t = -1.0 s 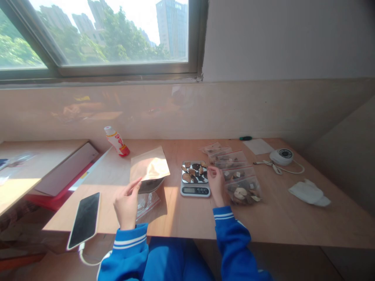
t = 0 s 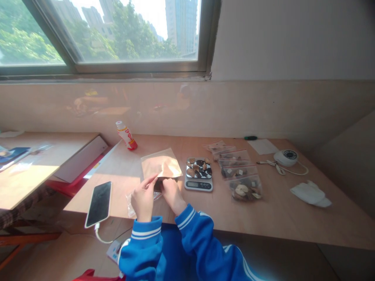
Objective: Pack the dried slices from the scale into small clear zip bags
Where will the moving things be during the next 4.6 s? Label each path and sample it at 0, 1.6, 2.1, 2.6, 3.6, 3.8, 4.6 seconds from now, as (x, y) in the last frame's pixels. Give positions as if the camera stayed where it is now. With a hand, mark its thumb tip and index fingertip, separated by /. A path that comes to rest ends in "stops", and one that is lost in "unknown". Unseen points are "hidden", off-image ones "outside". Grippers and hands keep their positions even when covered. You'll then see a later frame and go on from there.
brown kraft paper pouch: (161, 167) (162, 165) (162, 166) (162, 167) (157, 159) (155, 156) (155, 160)
small clear zip bag: (136, 204) (136, 204) (136, 204) (136, 204) (136, 204) (136, 204) (148, 198)
left hand: (155, 179)/(155, 176) (160, 179)/(160, 176) (157, 180)/(158, 177) (159, 182)/(160, 177) (154, 171)/(154, 169) (152, 169)/(152, 167) (153, 197)/(153, 195)
right hand: (162, 184)/(158, 186) (167, 184)/(164, 186) (165, 182)/(162, 183) (169, 185)/(165, 186) (204, 159)/(199, 153) (201, 154)/(197, 150) (205, 199)/(198, 198)

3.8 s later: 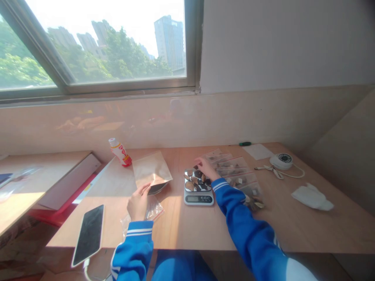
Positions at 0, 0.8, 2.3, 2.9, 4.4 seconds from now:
small clear zip bag: (149, 212) (146, 220) (184, 205) (173, 206) (173, 205)
left hand: (149, 186)/(149, 184) (151, 218)/(152, 215) (172, 211)/(171, 202) (169, 204)/(169, 198) (168, 209)/(167, 202)
right hand: (199, 165)/(194, 161) (207, 215)/(200, 214) (196, 204)/(195, 203) (198, 186)/(203, 177) (197, 182)/(194, 174)

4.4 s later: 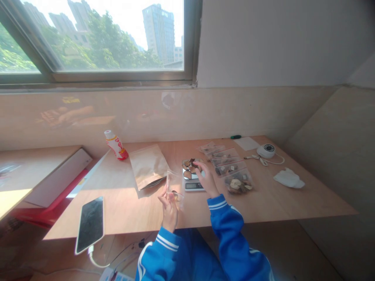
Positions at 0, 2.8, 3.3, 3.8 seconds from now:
pile of dried slices: (189, 168) hidden (173, 191) (173, 192)
right hand: (196, 170)/(192, 163) (193, 163)/(186, 161) (188, 169)/(186, 162) (191, 166)/(188, 165)

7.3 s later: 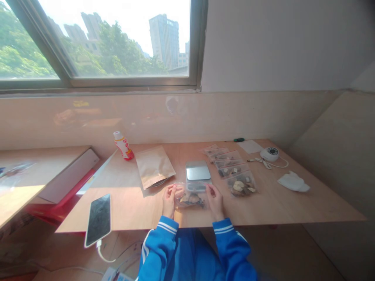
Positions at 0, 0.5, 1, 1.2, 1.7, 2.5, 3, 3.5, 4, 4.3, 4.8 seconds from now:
small clear zip bag: (191, 197) (193, 198) (193, 198) (194, 198) (195, 199) (192, 201) (193, 202) (186, 201) stops
pile of dried slices: (191, 200) (193, 201) (193, 202) (194, 202) (195, 202) (192, 204) (194, 205) (186, 205) stops
left hand: (176, 187)/(176, 187) (178, 188)/(179, 188) (180, 189)/(180, 188) (181, 189)/(180, 189) (182, 190)/(182, 190) stops
right hand: (207, 187)/(205, 186) (209, 187)/(207, 187) (207, 187)/(205, 186) (207, 187)/(205, 187) (208, 188)/(207, 188) (204, 190)/(203, 190) (202, 189)/(201, 183) (186, 190)/(184, 192) (185, 190)/(180, 188) (187, 190)/(186, 193) (186, 191)/(185, 192)

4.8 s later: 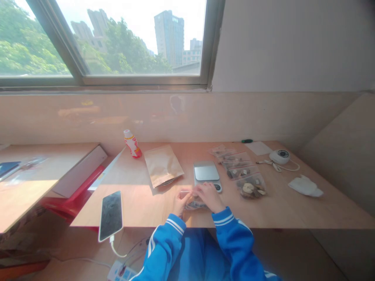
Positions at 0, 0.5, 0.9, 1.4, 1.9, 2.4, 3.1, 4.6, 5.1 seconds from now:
small clear zip bag: (196, 200) (194, 200) (194, 200) (196, 200) (197, 194) (201, 197) (206, 199) (204, 197) (202, 197)
pile of dried slices: (196, 204) (194, 203) (194, 203) (196, 202) (197, 198) (201, 201) (207, 203) (204, 201) (203, 201)
left hand: (192, 192)/(191, 191) (192, 193)/(191, 192) (191, 192)/(191, 192) (195, 192)/(194, 193) (187, 187)/(188, 188) (193, 189)/(192, 189) (197, 191)/(195, 192) (201, 191)/(200, 191) (200, 189)/(198, 189)
right hand: (195, 191)/(194, 191) (198, 188)/(196, 193) (196, 190)/(195, 190) (201, 189)/(199, 194) (208, 186)/(207, 183) (213, 184)/(209, 185) (216, 186)/(214, 188) (206, 189)/(205, 192) (203, 188)/(202, 189)

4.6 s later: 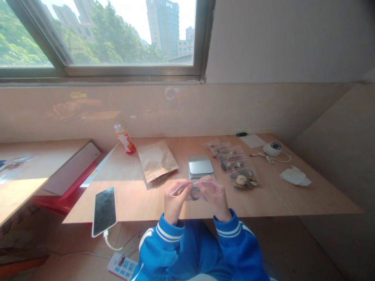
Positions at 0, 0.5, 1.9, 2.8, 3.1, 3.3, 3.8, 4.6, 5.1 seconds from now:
brown kraft paper pouch: (157, 161) (157, 161) (157, 161) (158, 157) (163, 162) (165, 169) (166, 171) (166, 168) (166, 167)
small clear zip bag: (195, 190) (194, 190) (247, 189) (247, 188) stops
pile of dried slices: (196, 194) (194, 194) (247, 194) (247, 192) stops
left hand: (192, 184)/(191, 184) (192, 183)/(190, 183) (171, 187)/(177, 192) (156, 174)/(160, 168) (147, 151)/(147, 148) (144, 150)/(147, 150) (139, 178)/(139, 173) unknown
right hand: (197, 182)/(196, 185) (194, 182)/(194, 182) (244, 182)/(243, 176) (244, 181)/(243, 176) (244, 181)/(243, 176) (244, 181)/(244, 176) (245, 181)/(244, 176) (245, 180)/(245, 177) (234, 183)/(242, 180)

